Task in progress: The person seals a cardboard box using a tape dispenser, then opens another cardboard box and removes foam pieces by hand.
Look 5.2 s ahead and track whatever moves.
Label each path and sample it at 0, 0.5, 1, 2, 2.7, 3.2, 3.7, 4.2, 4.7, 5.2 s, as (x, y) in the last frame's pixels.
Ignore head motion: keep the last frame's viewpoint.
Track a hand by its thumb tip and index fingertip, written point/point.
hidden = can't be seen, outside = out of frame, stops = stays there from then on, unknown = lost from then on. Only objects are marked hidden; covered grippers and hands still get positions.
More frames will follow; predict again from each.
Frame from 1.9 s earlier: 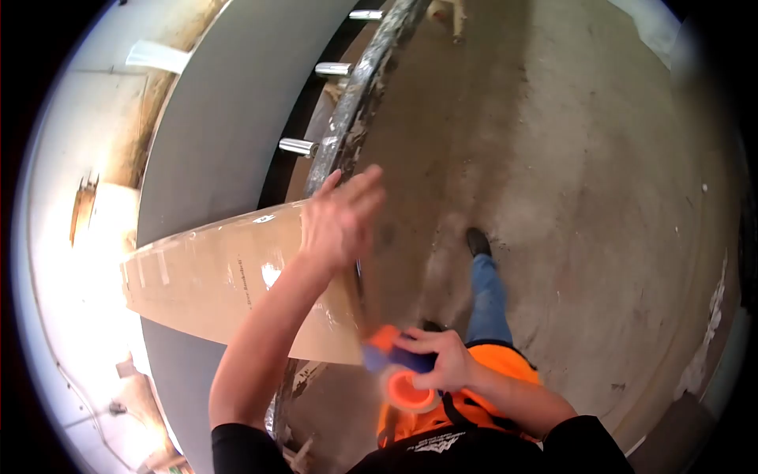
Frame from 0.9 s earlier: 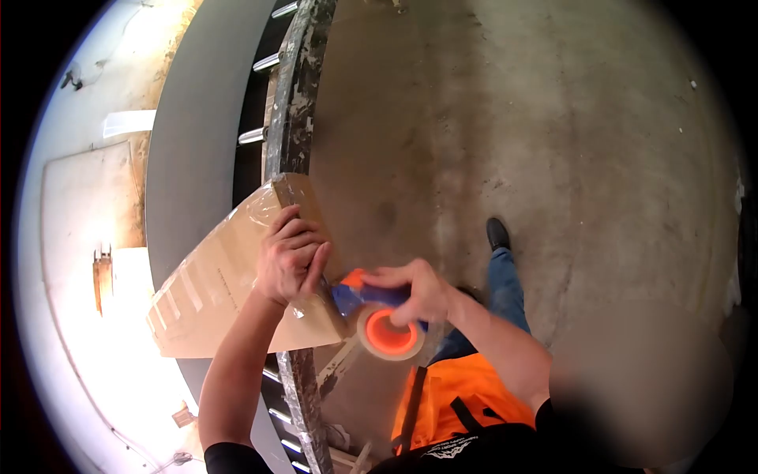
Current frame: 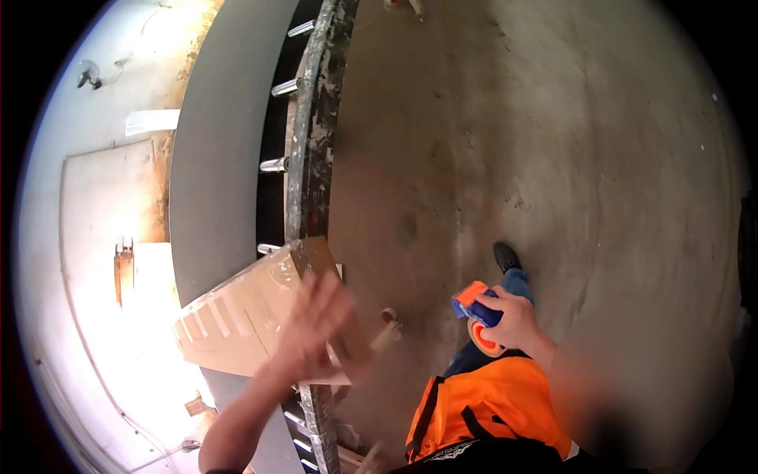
blue and orange tape dispenser: (480, 318) (366, 283) (373, 379) hidden hidden outside hidden hidden hidden hidden
long taped cardboard box: (267, 318) (265, 370) (269, 374) (215, 376) stops
left hand: (348, 332)/(347, 292) (333, 351)/(292, 334) (331, 349)/(339, 355) unknown
right hand: (482, 327)/(476, 298) (398, 299)/(368, 277) (412, 389)/(389, 385) unknown

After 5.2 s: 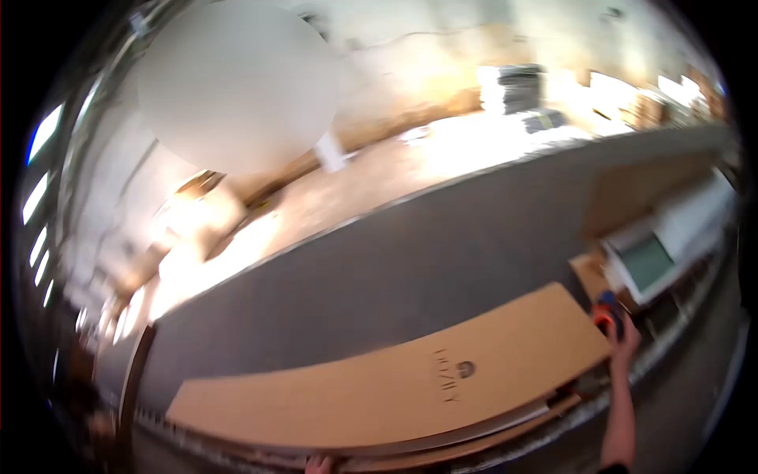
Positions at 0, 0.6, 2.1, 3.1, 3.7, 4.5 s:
blue and orange tape dispenser: (608, 316) (600, 321) (572, 333) stops
long DOZILY cardboard box: (397, 391) (327, 407) (286, 406) (305, 413) stops
left hand: (340, 460)/(336, 462) (291, 473)/(285, 473) (224, 417)/(188, 396) (236, 433)/(209, 410) (269, 467)/(256, 437) (261, 466)/(257, 450)
right hand: (602, 318)/(609, 307) (545, 409)/(532, 410) (382, 431)/(398, 400) (340, 438)/(355, 419) (339, 439)/(346, 428) (303, 457)/(305, 449)

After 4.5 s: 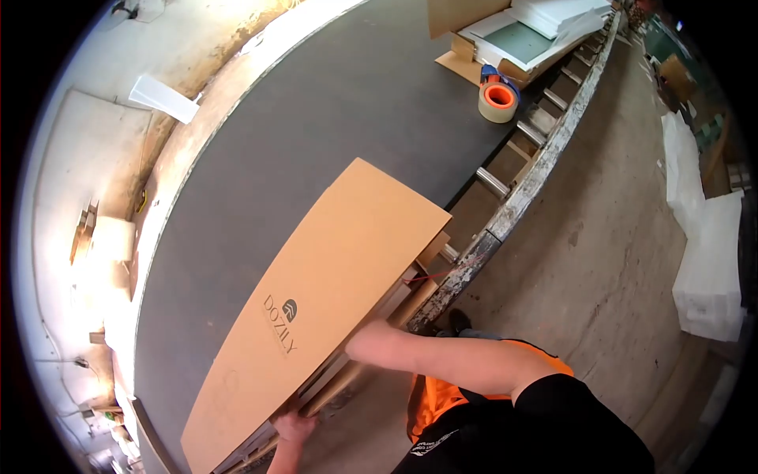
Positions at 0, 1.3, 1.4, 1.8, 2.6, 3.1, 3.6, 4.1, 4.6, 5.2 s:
long DOZILY cardboard box: (302, 320) (235, 396) (228, 401) (217, 421) (207, 431) (209, 438) (225, 405) (245, 374) (268, 350) (265, 354)
left hand: (316, 407)/(297, 390) (288, 410)/(278, 401) (274, 426)/(266, 418) (216, 452)/(211, 448) (220, 448)/(217, 442) (212, 456)/(206, 452) (210, 438)/(205, 433) (228, 426)/(223, 419) (238, 419)/(235, 415) (244, 426)/(242, 424)
right hand: (346, 343)/(341, 333) (289, 372)/(288, 352) (285, 373)/(285, 355) (277, 368)/(283, 356) (240, 465)/(234, 445) (232, 463)/(229, 447) (230, 464)/(229, 452) (240, 412)/(236, 398) (287, 366)/(285, 351) (284, 376)/(281, 361)

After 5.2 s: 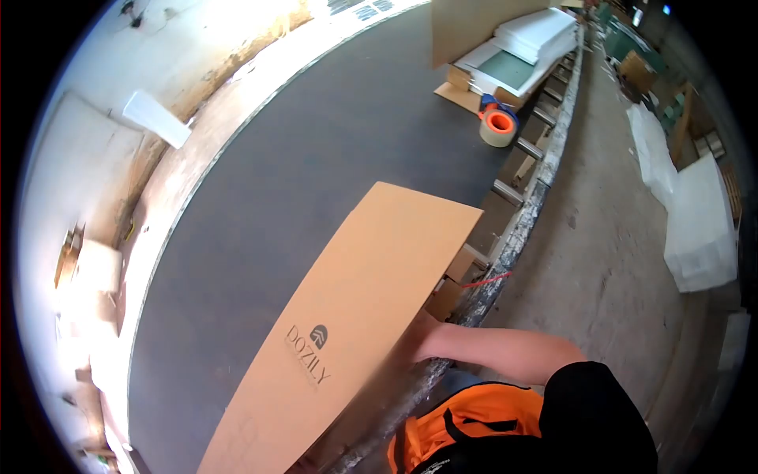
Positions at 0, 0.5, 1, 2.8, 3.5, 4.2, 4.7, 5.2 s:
blue and orange tape dispenser: (497, 122) (497, 122) (497, 122) (497, 122) (480, 203) (426, 473) (439, 437) outside
long DOZILY cardboard box: (326, 344) (323, 364) (339, 347) (414, 370) (374, 377) (311, 464) (331, 464) (298, 468)
left hand: (289, 449)/(283, 449) (294, 460)/(284, 459) (250, 407)/(226, 397) (419, 440)/(415, 414) (407, 450)/(408, 420) (403, 449)/(389, 428) (420, 448)/(414, 422) outside
right hand: (380, 343)/(371, 328) (404, 371)/(386, 360) (396, 384)/(384, 371) (442, 444)/(430, 435) (500, 221)/(491, 212) (438, 450)/(425, 431) (441, 445)/(440, 426) outside

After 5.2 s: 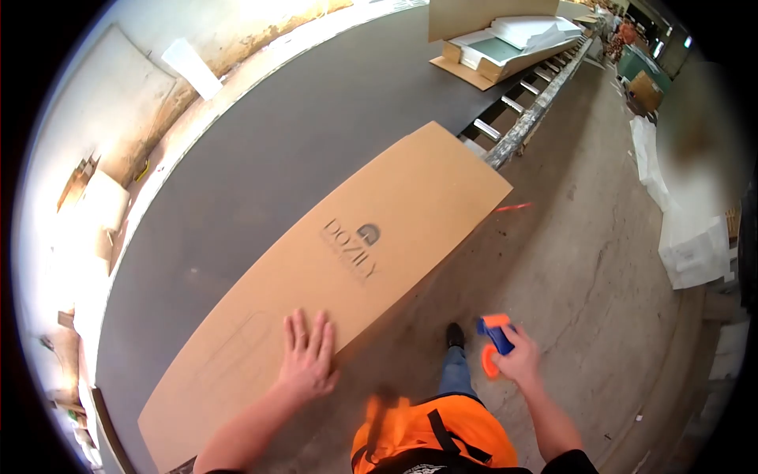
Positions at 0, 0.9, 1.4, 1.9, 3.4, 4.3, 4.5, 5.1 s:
blue and orange tape dispenser: (495, 344) (361, 251) (348, 273) stops
long DOZILY cardboard box: (314, 290) (214, 366) (218, 434) outside (265, 342) (205, 409) (190, 421) (196, 418)
left hand: (335, 372)/(328, 325) (173, 453)/(136, 414) unknown
right hand: (495, 350)/(501, 325) (337, 270)/(351, 209) unknown

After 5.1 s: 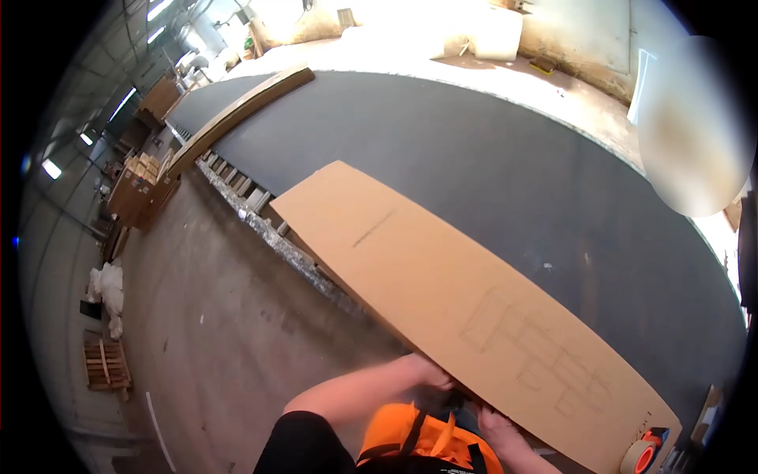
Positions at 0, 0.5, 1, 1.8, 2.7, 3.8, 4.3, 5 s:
long DOZILY cardboard box: (474, 320) (462, 317) (457, 330) (516, 343) (555, 344) stops
small white foam scrap: (561, 454) (561, 454) (561, 454) (484, 417) hidden hidden hidden hidden
left hand: (470, 380)/(483, 361) (365, 279)/(371, 259) (328, 267)/(303, 258) (428, 369)/(472, 345) (421, 367)/(455, 375) (477, 416)/(535, 393) (470, 421)/(503, 420) (503, 438)/(541, 439)
right hand: (479, 406)/(486, 386) (446, 413)/(450, 401) (464, 396)/(472, 376) (508, 428)/(504, 438) outside (522, 449)/(530, 436) (530, 470)/(543, 464) (540, 461)/(541, 465)

